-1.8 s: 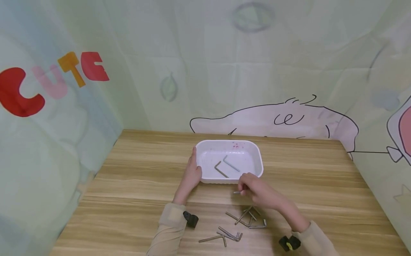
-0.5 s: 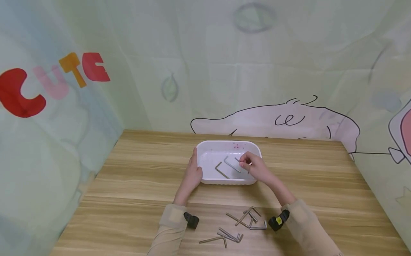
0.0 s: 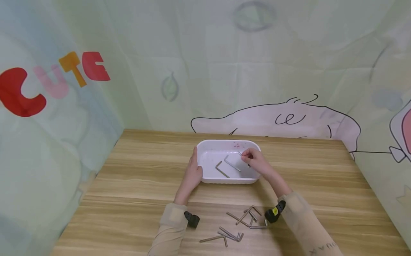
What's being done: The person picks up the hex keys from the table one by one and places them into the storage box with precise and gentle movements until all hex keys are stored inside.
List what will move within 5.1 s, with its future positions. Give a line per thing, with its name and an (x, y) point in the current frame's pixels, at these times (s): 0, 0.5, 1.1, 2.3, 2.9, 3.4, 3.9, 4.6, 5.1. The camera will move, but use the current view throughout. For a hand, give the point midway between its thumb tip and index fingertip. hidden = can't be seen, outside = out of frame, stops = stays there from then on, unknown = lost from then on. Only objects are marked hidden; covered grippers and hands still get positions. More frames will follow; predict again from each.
right hand: (234, 156) (231, 156) (231, 160) (230, 156) (230, 157) (230, 161) (230, 166) (228, 177) (227, 186)

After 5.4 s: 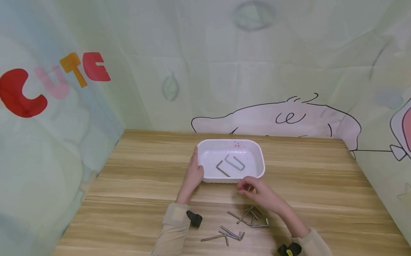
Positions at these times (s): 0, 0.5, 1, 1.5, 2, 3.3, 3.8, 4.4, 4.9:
long dark steel hex key: (247, 213) (247, 213) (247, 213) (247, 213) (247, 212) (246, 214) (246, 213) (246, 208) (246, 204)
right hand: (230, 189) (237, 198) (239, 205) (239, 208) (238, 211) (238, 212) (239, 210) (239, 206) (240, 202)

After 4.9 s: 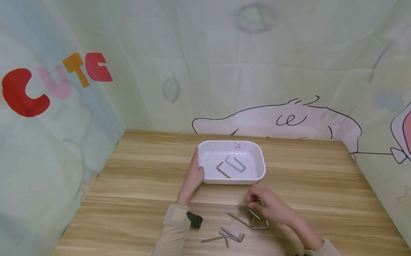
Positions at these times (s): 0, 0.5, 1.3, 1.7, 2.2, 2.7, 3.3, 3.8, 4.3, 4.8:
long dark steel hex key: (246, 206) (245, 197) (242, 179) (242, 174) (242, 168) (241, 165) (239, 165) (238, 169) (238, 171) (238, 172)
right hand: (241, 203) (238, 195) (236, 179) (235, 173) (235, 169) (233, 165) (231, 165) (231, 168) (231, 170) (229, 162)

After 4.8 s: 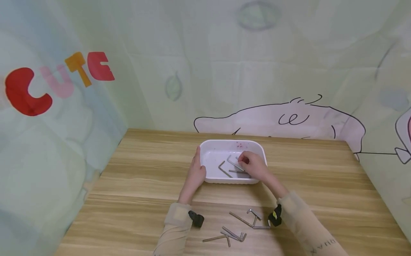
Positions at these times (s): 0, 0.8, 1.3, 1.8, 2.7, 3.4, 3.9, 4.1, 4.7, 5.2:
right hand: (231, 162) (231, 164) (232, 168) (233, 173) (237, 185) (240, 201) (240, 208) stops

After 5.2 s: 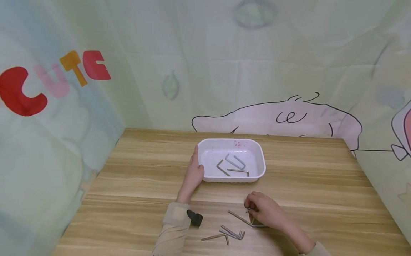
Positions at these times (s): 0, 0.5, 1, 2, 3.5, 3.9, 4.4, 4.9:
short silver hex key: (250, 210) (250, 210) (248, 210) (248, 206) (234, 176) (228, 171) (221, 165) (218, 165)
right hand: (240, 208) (240, 207) (240, 208) (241, 203) (227, 175) (220, 170) (213, 165) (212, 165)

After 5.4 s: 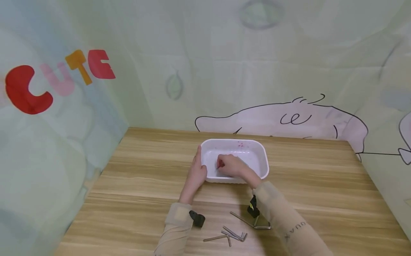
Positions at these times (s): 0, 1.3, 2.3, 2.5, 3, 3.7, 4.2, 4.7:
right hand: (211, 168) (209, 169) (213, 168) (213, 170) (213, 179) (213, 197) (210, 212) (206, 229)

